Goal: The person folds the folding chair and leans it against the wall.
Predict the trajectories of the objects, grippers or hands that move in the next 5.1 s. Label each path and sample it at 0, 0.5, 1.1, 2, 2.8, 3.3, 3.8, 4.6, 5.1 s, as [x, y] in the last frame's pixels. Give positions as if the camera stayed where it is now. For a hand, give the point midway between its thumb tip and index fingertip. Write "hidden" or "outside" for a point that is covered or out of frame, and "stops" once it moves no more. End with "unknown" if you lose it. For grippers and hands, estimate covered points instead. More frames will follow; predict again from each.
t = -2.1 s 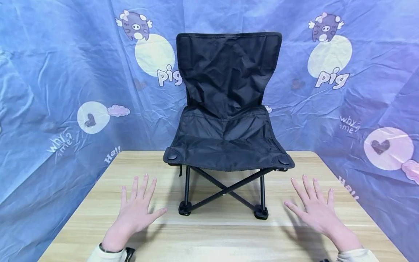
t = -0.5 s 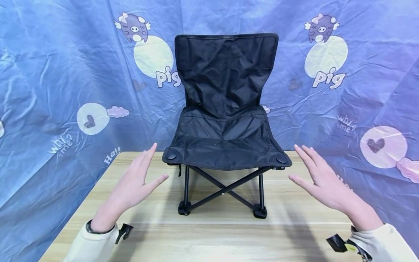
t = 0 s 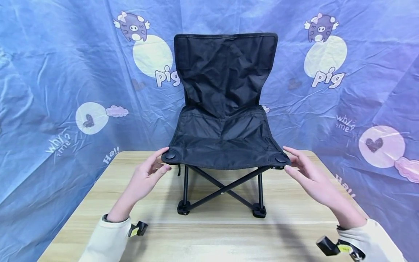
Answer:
left hand: [170, 158] [169, 156] [169, 156] [172, 151] [177, 144] [182, 139] [186, 136] [192, 130] [197, 128]
right hand: [290, 158] [290, 161] [290, 161] [288, 153] [283, 145] [282, 140] [278, 136] [272, 130] [267, 127]

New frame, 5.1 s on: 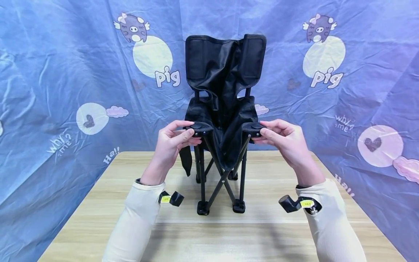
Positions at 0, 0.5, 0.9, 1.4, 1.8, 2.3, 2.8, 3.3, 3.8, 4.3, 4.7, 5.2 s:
left hand: [196, 128] [203, 125] [208, 124] [210, 124] [210, 124] [193, 143] [199, 182] [206, 206] [211, 208] [211, 209] [213, 208] [213, 203]
right hand: [265, 127] [260, 125] [256, 124] [254, 124] [255, 125] [266, 147] [257, 179] [244, 202] [241, 206] [240, 208] [240, 207] [239, 203]

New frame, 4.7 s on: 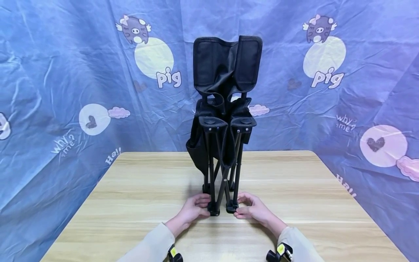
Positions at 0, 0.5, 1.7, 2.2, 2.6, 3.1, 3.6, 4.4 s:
black folding chair: [224, 124] [223, 121] [222, 114] [222, 112] [222, 109] [222, 107] stops
left hand: [214, 208] [214, 203] [213, 189] [213, 185] [213, 181] [212, 177] [212, 174] [211, 170]
right hand: [241, 207] [240, 203] [238, 190] [237, 185] [237, 181] [236, 177] [236, 174] [234, 172]

